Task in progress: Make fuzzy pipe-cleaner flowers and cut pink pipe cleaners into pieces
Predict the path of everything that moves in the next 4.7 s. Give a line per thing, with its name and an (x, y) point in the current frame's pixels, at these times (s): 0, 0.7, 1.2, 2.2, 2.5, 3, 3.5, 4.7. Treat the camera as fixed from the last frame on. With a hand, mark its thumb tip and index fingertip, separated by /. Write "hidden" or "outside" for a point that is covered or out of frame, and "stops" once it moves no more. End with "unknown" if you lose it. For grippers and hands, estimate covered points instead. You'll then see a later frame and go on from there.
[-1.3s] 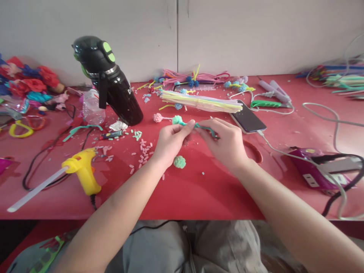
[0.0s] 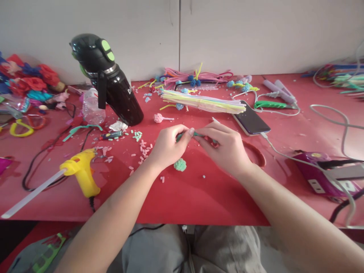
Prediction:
mint green pipe-cleaner flower with long twisted stem: (180, 136) (176, 145) (191, 107) (188, 113) (185, 114) (158, 99) (194, 119) (180, 115)
mint green pipe-cleaner flower with short stem: (180, 165) (180, 165) (180, 165) (180, 165) (180, 165) (181, 159) (211, 130) (203, 121)
left hand: (198, 130)/(192, 141) (192, 119)/(187, 142) (199, 135)/(199, 133) (201, 131)/(189, 139) (199, 132)/(188, 137) (177, 112)/(170, 120) (198, 135)/(193, 139) (197, 143)/(193, 131)
right hand: (199, 136)/(194, 138) (199, 134)/(197, 138) (197, 131)/(204, 141) (193, 138)/(194, 145) (192, 141)/(191, 143) (178, 165)/(175, 158) (202, 134)/(206, 127) (196, 134)/(202, 119)

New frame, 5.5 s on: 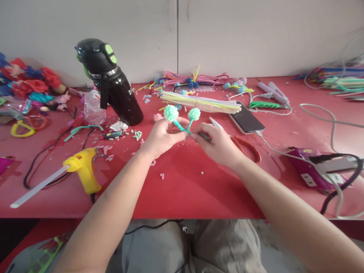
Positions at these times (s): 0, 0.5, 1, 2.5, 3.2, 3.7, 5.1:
mint green pipe-cleaner flower with long twisted stem: (172, 116) (167, 114) (170, 115) (175, 119) (174, 145) (173, 160) (170, 161)
mint green pipe-cleaner flower with short stem: (194, 115) (197, 112) (198, 117) (189, 126) (185, 144) (182, 142) (184, 147)
left hand: (190, 134)/(188, 125) (196, 134)/(187, 119) (194, 137)/(188, 120) (193, 136)/(189, 131) (196, 151)/(191, 150) (194, 146)/(188, 150) (196, 155)/(193, 156)
right hand: (192, 135)/(195, 141) (195, 127)/(198, 134) (190, 126)/(193, 134) (193, 137)/(196, 143) (199, 144)/(197, 148) (195, 137)/(196, 143) (195, 149)/(198, 148)

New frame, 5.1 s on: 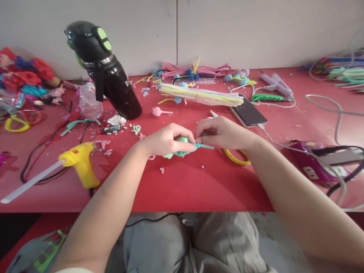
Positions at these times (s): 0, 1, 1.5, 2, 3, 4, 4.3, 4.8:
mint green pipe-cleaner flower with long twisted stem: (169, 155) (168, 143) (169, 143) (170, 143) hidden hidden hidden (170, 153)
mint green pipe-cleaner flower with short stem: (183, 141) (176, 123) (183, 135) (175, 122) (174, 124) (179, 135) (181, 138) (180, 132)
left hand: (196, 149)/(193, 150) (189, 124)/(187, 128) (189, 140)/(187, 145) (192, 123)/(190, 126) (186, 125)/(184, 129) (190, 141)/(191, 141) (186, 139)/(187, 142) (194, 138)/(194, 139)
right hand: (195, 143)/(198, 141) (196, 124)/(193, 129) (199, 134)/(196, 137) (197, 127)/(193, 130) (198, 119)/(202, 131) (198, 128)/(196, 133) (196, 132)/(194, 136) (197, 134)/(198, 135)

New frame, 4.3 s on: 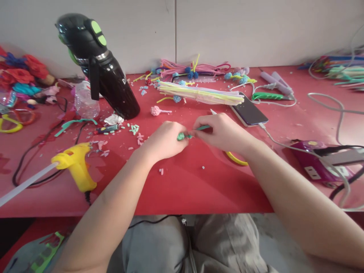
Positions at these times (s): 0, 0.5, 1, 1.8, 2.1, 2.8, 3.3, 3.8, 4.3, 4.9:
mint green pipe-cleaner flower with long twisted stem: hidden (169, 154) (175, 150) (188, 146) (183, 158) (180, 154) (176, 167) (183, 157) (179, 163) (176, 166)
mint green pipe-cleaner flower with short stem: (181, 137) (179, 132) (176, 127) (172, 123) (176, 128) (175, 128) (179, 137) (175, 129) (176, 128) (177, 137)
left hand: (186, 139)/(187, 142) (194, 138)/(194, 138) (185, 130)/(186, 132) (189, 120)/(188, 125) (195, 130)/(192, 134) (190, 129)/(189, 132) (195, 146)/(194, 146) (191, 130)/(189, 135) (197, 135)/(194, 136) (192, 143)/(189, 145)
right hand: (196, 131)/(194, 136) (197, 133)/(198, 134) (196, 128)/(195, 131) (192, 124)/(191, 128) (196, 131)/(196, 133) (199, 132)/(191, 135) (203, 136)/(197, 142) (199, 132)/(195, 138) (196, 133)/(197, 135) (200, 140)/(196, 139)

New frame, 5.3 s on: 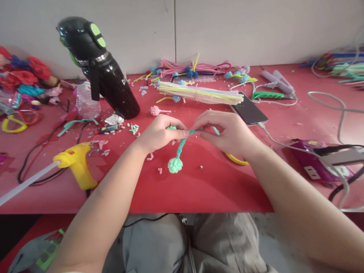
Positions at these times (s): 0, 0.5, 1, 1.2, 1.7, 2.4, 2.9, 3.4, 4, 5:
mint green pipe-cleaner flower with long twisted stem: (176, 163) (153, 141) (174, 141) (195, 148) (168, 106) (171, 103) (179, 110) (173, 107) (171, 109) hidden
mint green pipe-cleaner flower with short stem: (172, 129) (169, 132) (175, 121) (180, 125) (184, 101) (188, 105) (195, 97) (175, 84) (170, 87) (179, 128)
left hand: (191, 135)/(187, 138) (190, 126)/(179, 133) (173, 113)/(185, 108) (179, 116)/(186, 105) (169, 111)/(179, 112) (189, 118)/(182, 128) (191, 121)/(183, 128) (189, 114)/(182, 126) (187, 113)/(179, 127) (189, 128)/(190, 121)
right hand: (195, 133)/(193, 134) (198, 129)/(191, 133) (196, 118)/(201, 122) (199, 117)/(204, 121) (198, 116)/(203, 118) (184, 130)/(188, 132) (190, 132)/(190, 134) (179, 130)/(188, 128) (189, 125)/(186, 126) (194, 121)/(196, 121)

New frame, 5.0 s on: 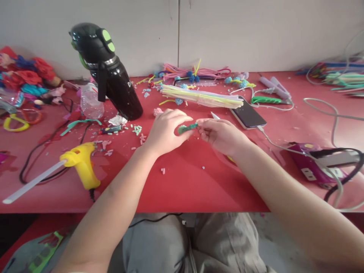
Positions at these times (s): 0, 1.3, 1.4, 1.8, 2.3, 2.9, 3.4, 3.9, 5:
mint green pipe-cleaner flower with long twisted stem: hidden (163, 156) (163, 156) (173, 145) (170, 149) (170, 152) (173, 147) (165, 152) (166, 148)
mint green pipe-cleaner flower with short stem: (183, 130) (180, 153) (180, 152) (182, 143) (176, 142) (175, 142) (175, 130) (174, 130) (176, 121)
left hand: (192, 130)/(193, 123) (198, 135)/(189, 149) (198, 135)/(190, 148) (200, 135)/(195, 136) (194, 131)/(189, 141) (197, 131)/(189, 142) (197, 133)/(191, 136) (195, 136)/(189, 142) (165, 100)/(185, 119)
right hand: (197, 124)/(199, 123) (197, 134)/(197, 138) (198, 133)/(197, 137) (194, 124)/(200, 133) (196, 132)/(196, 131) (196, 132)/(197, 136) (193, 127)/(198, 133) (197, 133)/(195, 136) (193, 127)/(197, 135)

